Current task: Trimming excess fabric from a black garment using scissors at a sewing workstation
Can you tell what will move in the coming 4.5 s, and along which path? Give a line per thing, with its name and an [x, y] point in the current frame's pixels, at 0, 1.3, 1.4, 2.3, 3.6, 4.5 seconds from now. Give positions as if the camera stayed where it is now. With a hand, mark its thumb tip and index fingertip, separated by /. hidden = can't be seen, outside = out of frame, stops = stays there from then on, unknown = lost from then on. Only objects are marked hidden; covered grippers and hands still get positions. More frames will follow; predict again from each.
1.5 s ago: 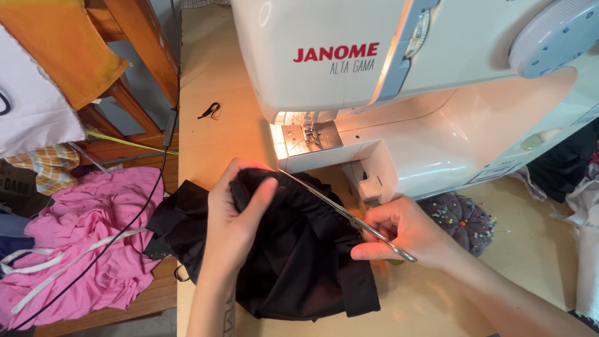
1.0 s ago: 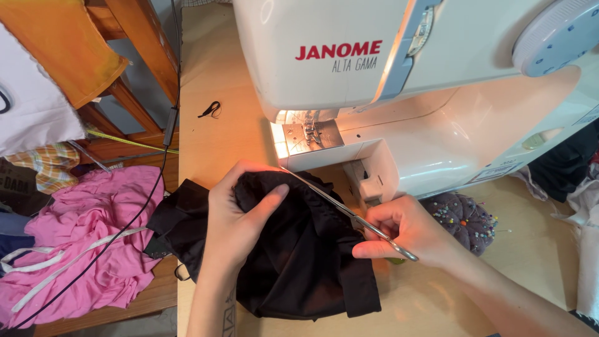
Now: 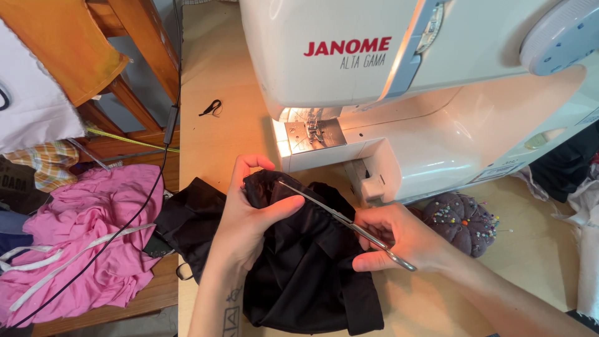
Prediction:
left hand: [304, 201]/[273, 173] [297, 194]/[261, 166] [294, 194]/[260, 167] [291, 193]/[261, 161] [300, 198]/[268, 167] [297, 201]/[269, 166]
right hand: [352, 268]/[364, 249] [351, 254]/[370, 247] [351, 254]/[372, 247] [355, 255]/[376, 247] [352, 265]/[366, 251] [360, 264]/[381, 250]

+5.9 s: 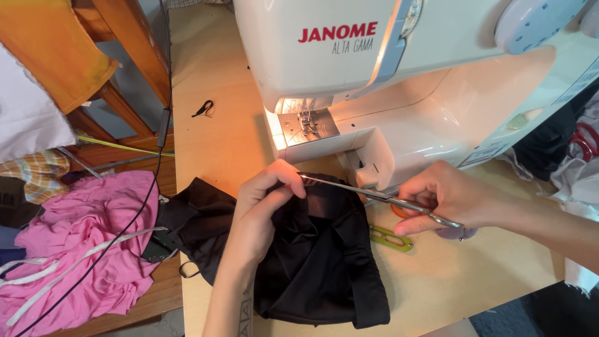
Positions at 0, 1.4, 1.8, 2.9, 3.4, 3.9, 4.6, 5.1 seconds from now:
metal scissors: [384, 198] [382, 200] [369, 199] [381, 189] [408, 176] [409, 181] [409, 184] [393, 187]
left hand: [293, 192]/[300, 198] [316, 203]/[282, 167] [318, 202]/[279, 171] [307, 190]/[273, 172] [300, 184]/[286, 184] [239, 155]/[249, 170] [296, 184]/[295, 159] [285, 174]/[282, 169]
right hand: [396, 233]/[426, 220] [396, 236]/[426, 223] [383, 237]/[418, 218] [396, 223]/[421, 213] [426, 209]/[457, 197] [426, 213]/[456, 200] [428, 217]/[455, 202] [411, 219]/[448, 199]

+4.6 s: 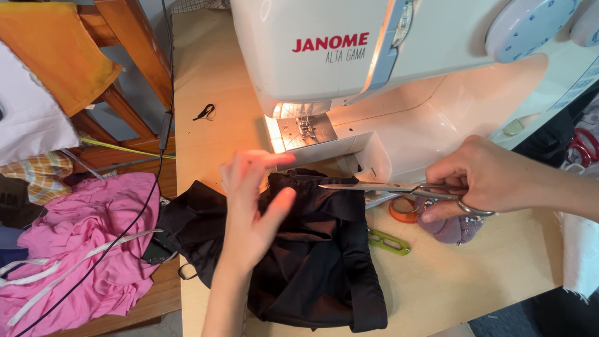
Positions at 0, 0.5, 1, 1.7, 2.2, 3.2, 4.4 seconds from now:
metal scissors: [407, 189] [391, 192] [390, 192] [381, 194] [373, 193] [367, 193] [365, 193]
left hand: [294, 188]/[294, 164] [283, 179]/[281, 173] [302, 197]/[267, 184] [307, 189]/[264, 181] stops
right hand: [426, 222]/[453, 207] [409, 224]/[445, 204] [408, 228]/[438, 210] [395, 235]/[421, 220] [387, 229]/[416, 217] [382, 234]/[409, 218] [379, 227]/[408, 216]

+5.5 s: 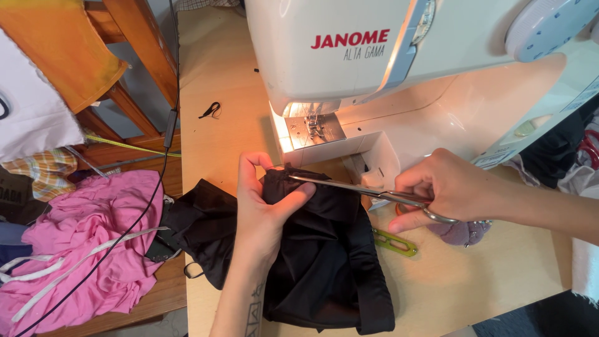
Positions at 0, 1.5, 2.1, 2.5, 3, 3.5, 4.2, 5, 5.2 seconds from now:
metal scissors: [376, 194] [377, 195] [370, 196] [378, 196] [406, 186] [398, 192] [397, 195] [392, 195] [386, 197]
left hand: [310, 189]/[270, 173] [311, 188]/[276, 170] [313, 188]/[271, 166] [297, 191]/[273, 169] [272, 171]/[291, 178] [310, 193]/[280, 183] [296, 212]/[288, 181] [318, 189]/[280, 184] [324, 191]/[286, 187]
right hand: [391, 232]/[422, 216] [390, 237]/[424, 222] [383, 232]/[418, 223] [391, 233]/[424, 224] [422, 224]/[452, 213] [410, 229]/[435, 221] [414, 236]/[444, 221] [408, 236]/[434, 223] [401, 243]/[429, 222]

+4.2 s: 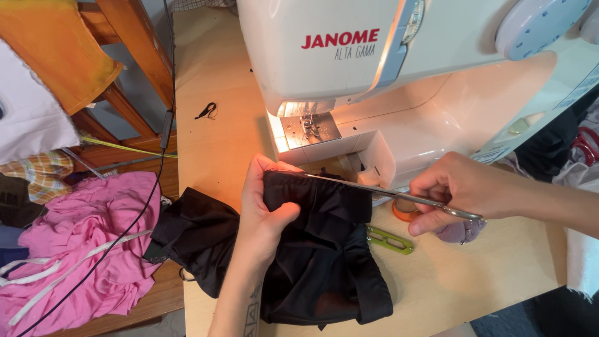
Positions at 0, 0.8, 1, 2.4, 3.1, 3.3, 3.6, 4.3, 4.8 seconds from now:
metal scissors: [392, 194] [388, 194] [381, 196] [372, 196] [399, 183] [409, 177] [418, 164] [388, 196] [382, 194]
left hand: [291, 212]/[283, 181] [313, 188]/[276, 183] [320, 190]/[281, 186] [321, 199]/[283, 184] [306, 197]/[287, 197] [295, 191]/[282, 194] [281, 181]/[272, 190] [321, 194]/[274, 182] [322, 194]/[276, 182]
right hand: [410, 234]/[439, 219] [404, 234]/[429, 220] [397, 241]/[425, 220] [390, 225]/[428, 203] [409, 218]/[441, 209] [423, 212]/[452, 205] [433, 202]/[475, 185] [404, 234]/[432, 226] [396, 236]/[427, 212]

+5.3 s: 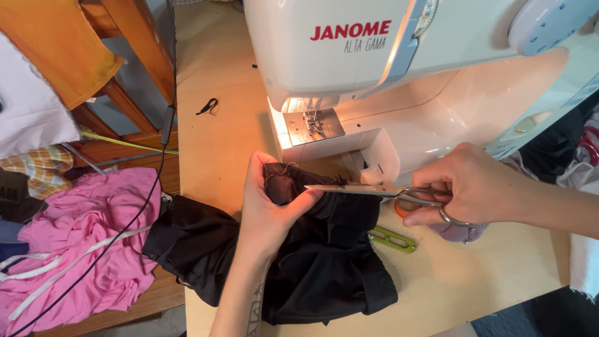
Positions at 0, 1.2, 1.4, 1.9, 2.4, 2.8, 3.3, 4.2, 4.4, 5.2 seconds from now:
metal scissors: [390, 192] [382, 191] [389, 194] [380, 191] [379, 189] [391, 191] [375, 189] [405, 180] [427, 177] [405, 200]
left hand: [314, 188]/[279, 179] [318, 187]/[278, 178] [314, 185]/[279, 177] [315, 185]/[279, 178] [317, 185]/[281, 177] [312, 184]/[272, 177] [317, 185]/[281, 177] [307, 188]/[287, 191] [291, 181]/[283, 190] [297, 174]/[278, 184]
right hand: [407, 223]/[452, 197] [400, 221]/[443, 199] [403, 228]/[433, 218] [394, 234]/[426, 212] [393, 231]/[427, 209] [402, 224]/[431, 215] [389, 232]/[422, 212] [418, 220]/[449, 210] [440, 220]/[473, 211] [420, 243]/[447, 232]

